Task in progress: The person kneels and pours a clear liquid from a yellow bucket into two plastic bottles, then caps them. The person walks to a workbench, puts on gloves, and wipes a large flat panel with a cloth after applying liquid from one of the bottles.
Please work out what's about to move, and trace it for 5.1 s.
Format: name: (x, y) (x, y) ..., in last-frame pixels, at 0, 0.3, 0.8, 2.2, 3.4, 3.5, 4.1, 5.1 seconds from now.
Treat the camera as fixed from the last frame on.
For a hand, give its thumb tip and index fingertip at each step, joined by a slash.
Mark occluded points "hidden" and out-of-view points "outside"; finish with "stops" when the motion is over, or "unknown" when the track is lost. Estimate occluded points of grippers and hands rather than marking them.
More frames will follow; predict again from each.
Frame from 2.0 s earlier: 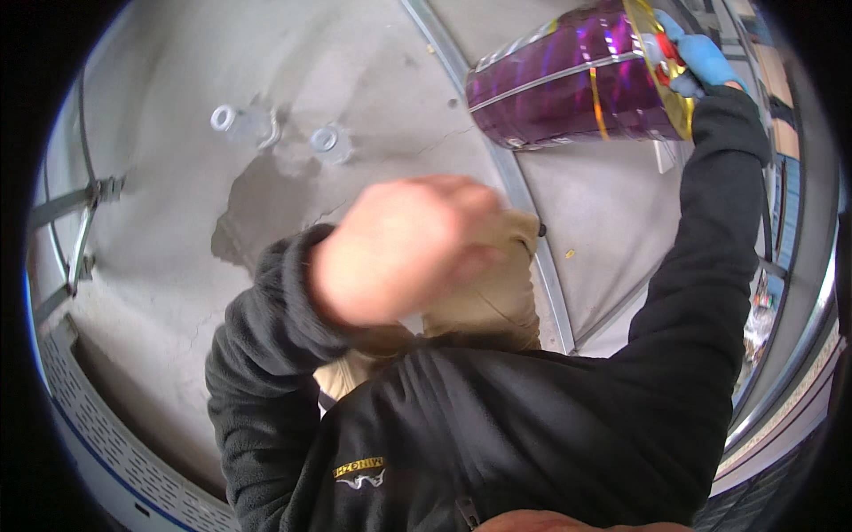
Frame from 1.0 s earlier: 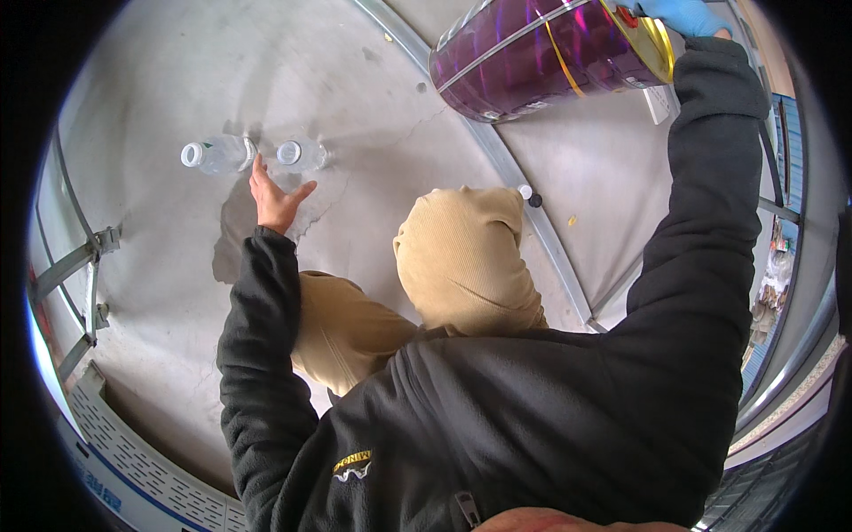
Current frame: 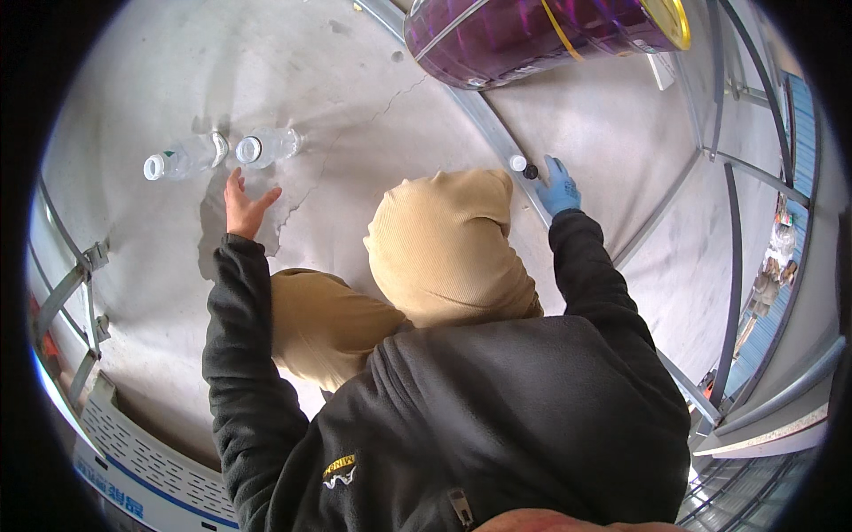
black bottle cap: (530, 172) (527, 172) (368, 106) (237, 161) (240, 158) (240, 159) hidden (251, 148)
left hand: (274, 191)/(236, 169) (269, 186)/(229, 169) (285, 164)/(237, 146) (295, 150)/(257, 127) (292, 150)/(258, 129) (292, 150)/(258, 129) (283, 144)/(260, 130) (264, 185)/(231, 175)
right hand: (537, 175)/(548, 155) (521, 172)/(527, 161) (408, 96)/(392, 74) (274, 147)/(270, 131) (272, 156)/(270, 133) (271, 155)/(265, 131) (265, 149)/(265, 140) (512, 161)/(521, 151)

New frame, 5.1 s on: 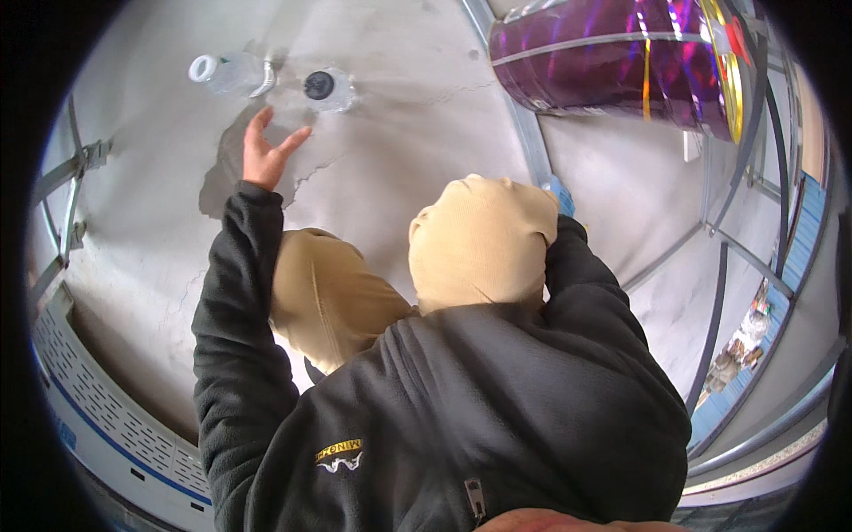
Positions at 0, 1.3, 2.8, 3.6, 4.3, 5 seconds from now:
left hand: (305, 131)/(271, 111) (262, 67)/(223, 80) (261, 61)/(227, 67) (260, 62)/(222, 68) (260, 62)/(223, 69) (266, 57)/(234, 65)
right hand: (539, 187)/(549, 180) (216, 59)/(210, 55) (226, 62)/(223, 55) (210, 70)/(219, 56) (218, 66)/(218, 56) (215, 66)/(235, 43)

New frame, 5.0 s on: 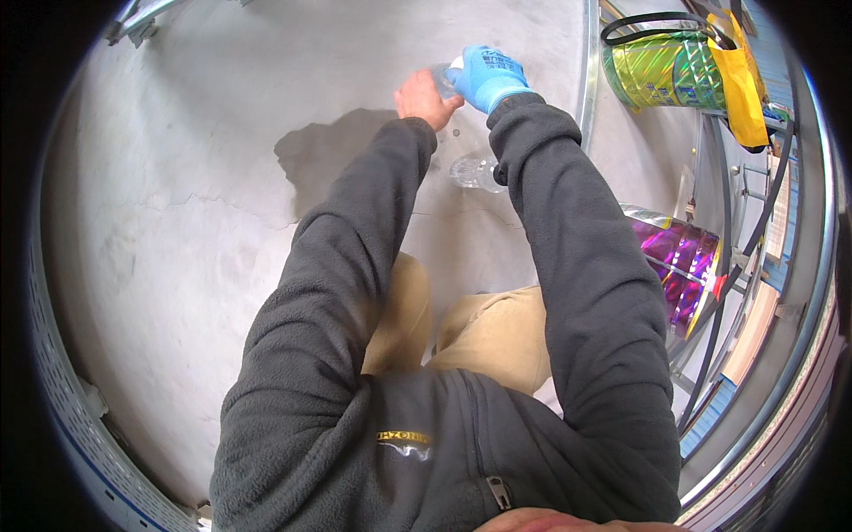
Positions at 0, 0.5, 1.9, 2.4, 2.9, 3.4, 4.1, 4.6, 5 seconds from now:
clear plastic bottle with green label: (445, 80) (449, 80) (446, 83) (449, 80) (451, 89) (490, 73) (527, 16) hidden hidden
small clear plastic bottle: (475, 173) (475, 173) (475, 173) (475, 173) (475, 173) (479, 172) (476, 173) (539, 192) (703, 324)
black bottle cap: (501, 174) (501, 174) (501, 174) (501, 174) (501, 174) (505, 174) (502, 176) (592, 210) (776, 377)
white bottle cap: (457, 63) (461, 62) (457, 65) (454, 65) (474, 32) outside outside hidden hidden
left hand: (460, 99)/(431, 75) (462, 99)/(435, 70) (458, 102)/(435, 69) (452, 102)/(432, 65) (454, 97)/(425, 48) (486, 70)/(455, 18) (467, 47)/outside (573, 22)/outside unknown
right hand: (453, 73)/(470, 72) (456, 72)/(468, 64) (451, 76)/(464, 67) (459, 57)/(476, 48) (501, 186)/(513, 148) (497, 190)/(508, 155) (489, 185)/(504, 172) (568, 219)/(584, 204) (744, 385)/(746, 352)

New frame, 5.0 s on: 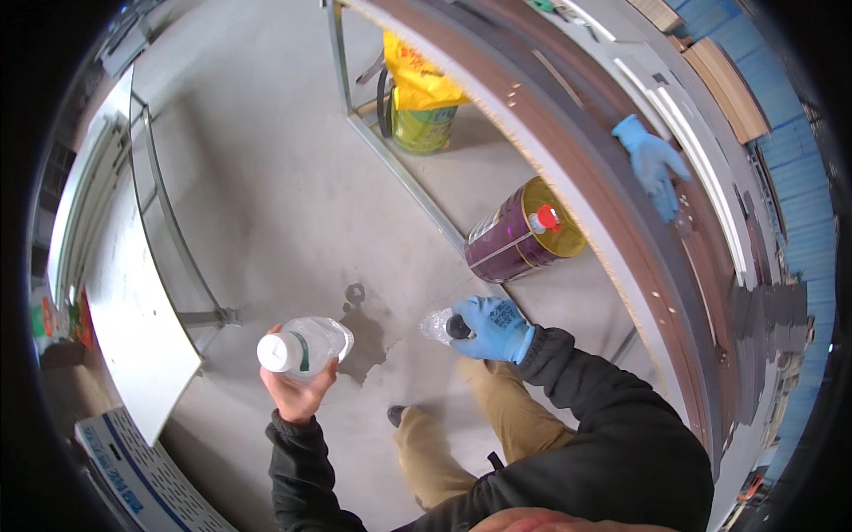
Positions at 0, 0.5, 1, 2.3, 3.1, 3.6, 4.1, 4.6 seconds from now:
clear plastic bottle with green label: (311, 346) (457, 186) outside (577, 4) (580, 12) (588, 9) stops
small clear plastic bottle: (441, 326) (665, 218) (677, 63) (609, 36) stops
black bottle cap: (458, 326) (755, 202) (713, 37) (631, 13) stops
white bottle cap: (277, 351) hidden hidden outside outside outside stops
blue work glove: (652, 162) (652, 162) (652, 162) (652, 162) (652, 162) (649, 166) (702, 200) (718, 396)
left hand: (333, 366)/(285, 326) (464, 235)/(381, 105) outside (584, 18)/outside (589, 21)/outside (619, 97)/(600, 93) (710, 194)/(700, 188) (720, 412)/(730, 411)
right hand: (457, 337)/(460, 319) (728, 228)/(721, 186) (699, 43)/(699, 47) (620, 21)/(630, 30) (670, 126)/(670, 137) (696, 186)/(692, 194) (728, 271)/(706, 268) (730, 397)/(733, 379)

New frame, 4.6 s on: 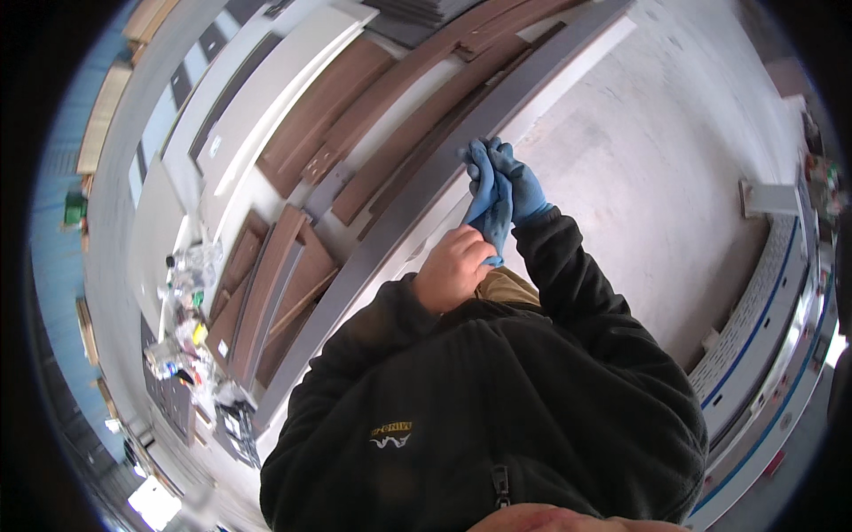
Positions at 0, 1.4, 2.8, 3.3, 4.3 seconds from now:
blue work glove: (489, 199) (691, 101) outside outside hidden
left hand: (490, 268)/(492, 254) (715, 65)/(711, 64) outside unknown
right hand: (495, 151)/(475, 147) (705, 109)/(694, 115) (733, 1)/outside unknown

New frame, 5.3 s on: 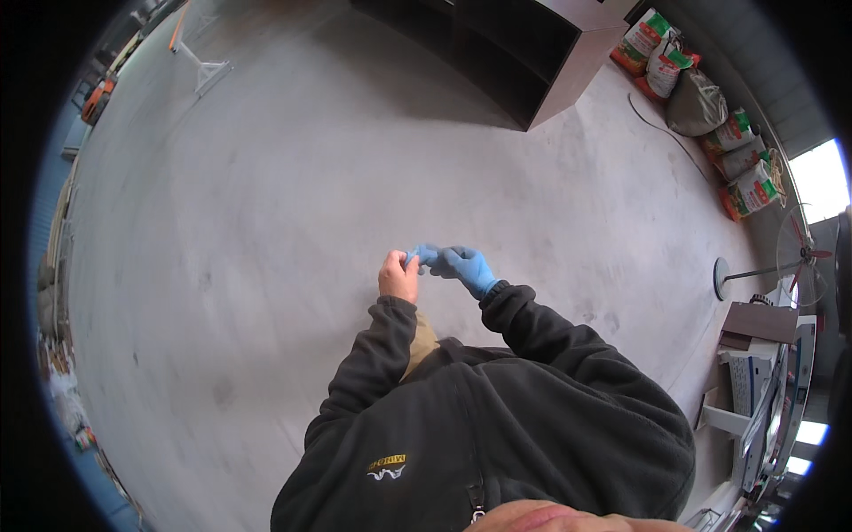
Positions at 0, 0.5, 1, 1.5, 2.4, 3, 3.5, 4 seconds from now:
blue work glove: (426, 257) (375, 105) (365, 37) (360, 9) outside outside outside (324, 4)
left hand: (416, 257)/(405, 260) (374, 103)/(367, 105) (361, 37)/(361, 41) (365, 10)/(365, 13) outside outside outside (322, 6)/(325, 7)
right hand: (449, 252)/(438, 256) (390, 101)/(384, 110) (366, 31)/(366, 36) (361, 7)/(363, 12) outside outside outside outside/(324, 2)

